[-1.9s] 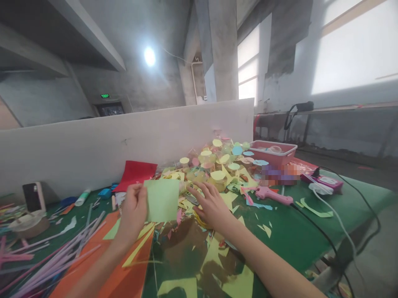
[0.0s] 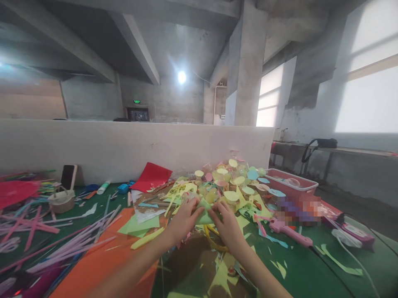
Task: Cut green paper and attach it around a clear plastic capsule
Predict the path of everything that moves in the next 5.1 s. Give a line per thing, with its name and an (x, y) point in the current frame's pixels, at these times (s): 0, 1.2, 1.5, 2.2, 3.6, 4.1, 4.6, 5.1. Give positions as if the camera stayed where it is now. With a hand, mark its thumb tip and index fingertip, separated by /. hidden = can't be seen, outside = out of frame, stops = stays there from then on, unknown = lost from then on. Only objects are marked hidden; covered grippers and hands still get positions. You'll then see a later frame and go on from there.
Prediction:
light green paper sheet: (205, 214) (206, 219) (207, 212) (206, 212) (206, 212) (209, 202) (217, 201) (216, 200)
left hand: (206, 207)/(200, 213) (204, 209)/(200, 215) (205, 210)/(198, 216) (205, 216)/(193, 221) (203, 218)/(191, 221) (204, 211)/(197, 216) (215, 209)/(208, 218) (213, 209)/(207, 212)
right hand: (210, 209)/(212, 216) (210, 211)/(215, 222) (213, 207)/(219, 219) (214, 205)/(219, 218) (214, 206)/(218, 218) (221, 200)/(221, 196) (206, 214)/(205, 219) (206, 214)/(205, 224)

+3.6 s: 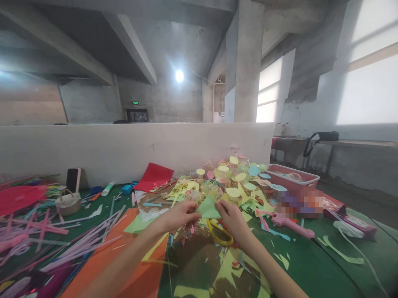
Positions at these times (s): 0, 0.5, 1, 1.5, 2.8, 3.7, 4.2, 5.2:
light green paper sheet: (208, 209) (211, 199) (219, 197) (218, 197) (206, 210) (207, 203) (206, 207) (211, 198)
left hand: (206, 215)/(194, 218) (206, 208)/(200, 212) (217, 206)/(211, 215) (215, 205)/(209, 208) (205, 199)/(203, 200) (207, 206)/(203, 205) (203, 203)/(203, 202) (210, 204)/(208, 207)
right hand: (216, 203)/(220, 214) (223, 197)/(223, 193) (208, 211)/(208, 216) (209, 210)/(208, 220) (222, 194)/(222, 208) (212, 210)/(204, 208) (212, 217)/(204, 204) (214, 201)/(213, 210)

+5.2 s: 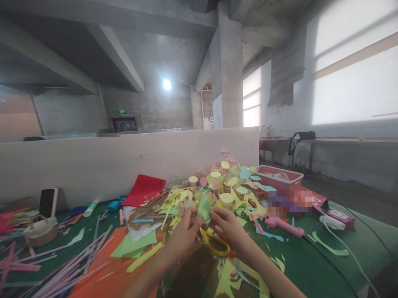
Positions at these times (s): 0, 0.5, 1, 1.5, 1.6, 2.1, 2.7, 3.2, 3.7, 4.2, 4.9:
light green paper sheet: (205, 209) (206, 214) (206, 217) (206, 219) (207, 220) (207, 221) (203, 211) (203, 212) (203, 211) (204, 210) (198, 217)
left hand: (204, 215)/(202, 218) (207, 221)/(206, 228) (206, 222)/(204, 231) (207, 224)/(204, 234) (207, 225)/(204, 234) (208, 227)/(205, 236) (205, 216)/(207, 219) (207, 217)/(207, 219) (209, 222)/(207, 224) (211, 222)/(207, 229) (207, 218)/(202, 217)
right hand: (208, 212)/(208, 221) (209, 213)/(207, 215) (208, 212)/(211, 223) (209, 213)/(212, 224) (208, 213)/(212, 225) (208, 214)/(213, 226) (201, 222)/(205, 231) (208, 212)/(212, 229) (209, 210)/(212, 226) (203, 217)/(205, 222) (203, 218)/(210, 237)

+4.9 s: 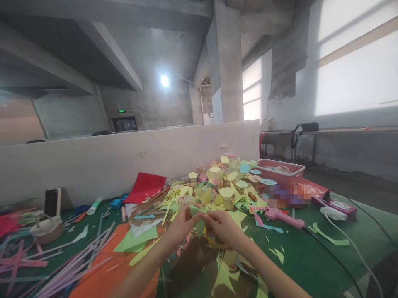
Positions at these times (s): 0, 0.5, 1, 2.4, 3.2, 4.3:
light green paper sheet: (196, 212) (198, 225) (197, 228) (191, 201) (188, 197) (187, 200)
left hand: (204, 213)/(200, 212) (200, 210)/(198, 212) (195, 206)/(193, 213) (197, 211)/(193, 214) (193, 207)/(190, 208) (192, 210)/(190, 209)
right hand: (201, 213)/(209, 231) (200, 218)/(209, 235) (199, 217)/(208, 237) (208, 226)/(212, 221) (230, 218)/(220, 208) (215, 214)/(212, 214)

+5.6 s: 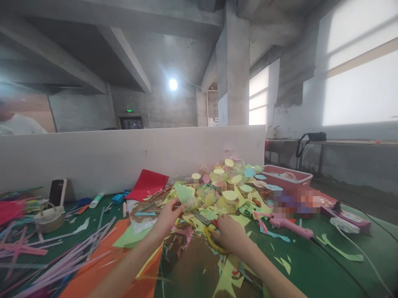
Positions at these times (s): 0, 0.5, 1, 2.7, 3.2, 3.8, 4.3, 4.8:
light green paper sheet: (185, 194) (176, 187) (178, 186) (185, 192) (189, 195) (191, 197) (192, 200) (192, 203)
scissors with yellow and red handles: (211, 228) (209, 219) (208, 218) stops
left hand: (189, 204)/(184, 206) (182, 196)/(179, 196) (184, 196)/(181, 198) (194, 203)/(190, 206) (195, 202)/(191, 209) (195, 203)/(193, 209) (195, 202)/(194, 208) (198, 207)/(194, 213)
right hand: (214, 232)/(218, 226) (209, 226)/(214, 226) (200, 227)/(204, 227) (196, 226)/(208, 228) (197, 225)/(206, 227) (197, 226)/(206, 229) (195, 228)/(207, 229) (196, 229)/(208, 229)

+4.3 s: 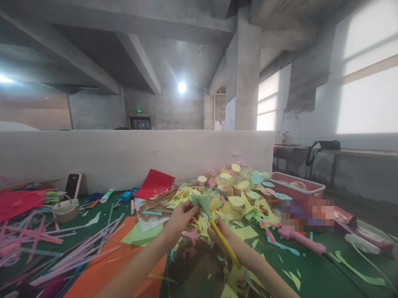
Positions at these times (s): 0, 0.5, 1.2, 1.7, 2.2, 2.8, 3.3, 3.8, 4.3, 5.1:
light green paper sheet: (200, 202) (200, 205) (181, 194) (185, 193) (193, 202) (186, 200) hidden hidden hidden hidden
scissors with yellow and red handles: (213, 223) (214, 223) (219, 218) (216, 221) (214, 221) (214, 221) (211, 221) (211, 223) stops
left hand: (204, 205)/(202, 210) (206, 210)/(202, 216) (191, 197)/(186, 205) (193, 197)/(187, 200) (201, 208)/(199, 210) (188, 206)/(186, 206) (183, 193)/(185, 196) (195, 211)/(197, 209) (193, 210)/(192, 213) (191, 210)/(191, 215)
right hand: (203, 231)/(214, 233) (204, 232)/(215, 232) (208, 218)/(222, 228) (208, 221)/(215, 232) (210, 222)/(212, 236) (208, 223)/(213, 233) (215, 231)/(220, 222) (214, 234)/(219, 222) (214, 235)/(218, 225) (216, 238)/(218, 226)

